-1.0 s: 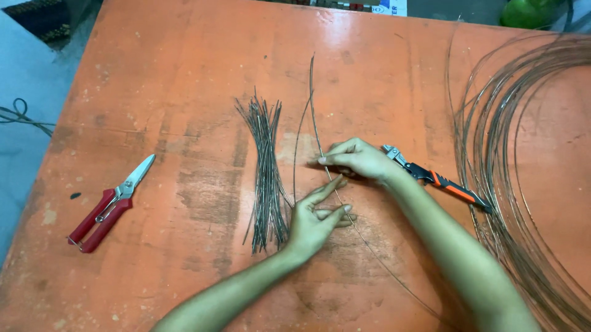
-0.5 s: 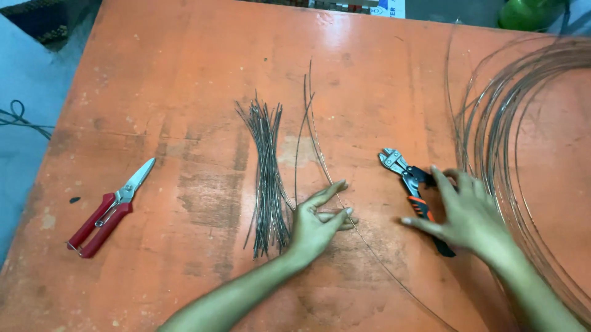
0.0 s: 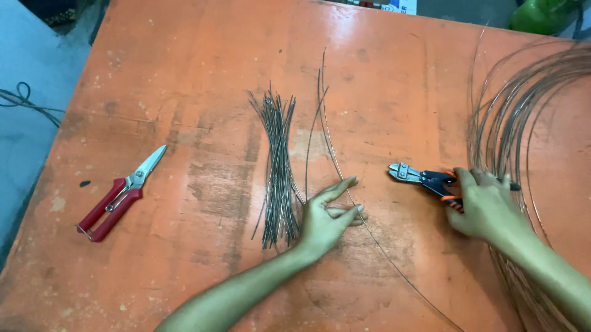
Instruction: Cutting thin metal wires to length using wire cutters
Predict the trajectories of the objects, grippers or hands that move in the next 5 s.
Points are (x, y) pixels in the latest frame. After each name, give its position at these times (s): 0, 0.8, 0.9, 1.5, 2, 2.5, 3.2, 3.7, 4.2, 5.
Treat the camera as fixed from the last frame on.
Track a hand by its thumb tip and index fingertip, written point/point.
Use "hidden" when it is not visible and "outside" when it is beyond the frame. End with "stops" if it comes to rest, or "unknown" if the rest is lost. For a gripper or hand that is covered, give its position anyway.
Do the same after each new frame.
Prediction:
orange and black wire cutters: (438, 184) (398, 180) (397, 178) (391, 177) (389, 178) (389, 177) (387, 178) (387, 178) (384, 185) (383, 188)
short metal wire piece: (326, 124) (325, 122) (324, 122) (326, 122) (325, 122) (327, 121) (326, 121) (329, 122) (329, 111) (358, 107)
left hand: (361, 208)/(354, 179) (362, 209)/(351, 176) (362, 209)/(351, 177) (364, 211)/(353, 174) (362, 212)/(347, 169) (364, 215)/(350, 170) stops
right hand: (452, 210)/(456, 171) (422, 193)/(416, 188) (422, 191)/(412, 188) (417, 191)/(411, 183) (412, 189)/(408, 182) (410, 188)/(406, 181) (407, 194)/(403, 180) (405, 193)/(403, 178) (404, 202)/(395, 170) (389, 193)/(398, 174)

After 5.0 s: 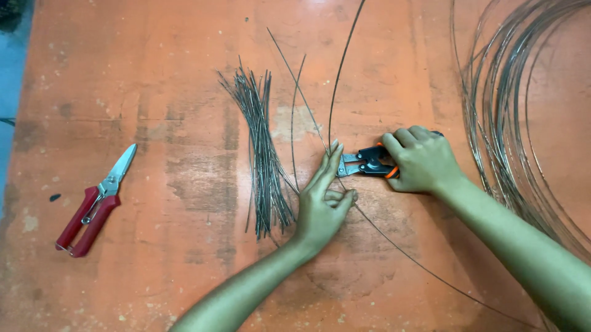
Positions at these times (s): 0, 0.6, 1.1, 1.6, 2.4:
orange and black wire cutters: (375, 161) (378, 165) (391, 135) (412, 133) (412, 133)
long thin metal wire: (356, 207) (360, 210) (393, 245) (395, 248) (384, 254)
short metal wire piece: (338, 76) (327, 80) (341, 95) (339, 103) (359, 156)
short metal wire piece: hidden hidden (308, 96) (303, 101) (286, 99)
left hand: (351, 192)/(338, 143) (350, 190)/(340, 144) (349, 193)/(333, 148) (353, 195)/(328, 148) (309, 204)/(220, 170)
right hand: (382, 165)/(390, 144) (389, 170)/(395, 151) (394, 160)/(402, 115) (345, 114)/(353, 115) (356, 156)/(359, 175)

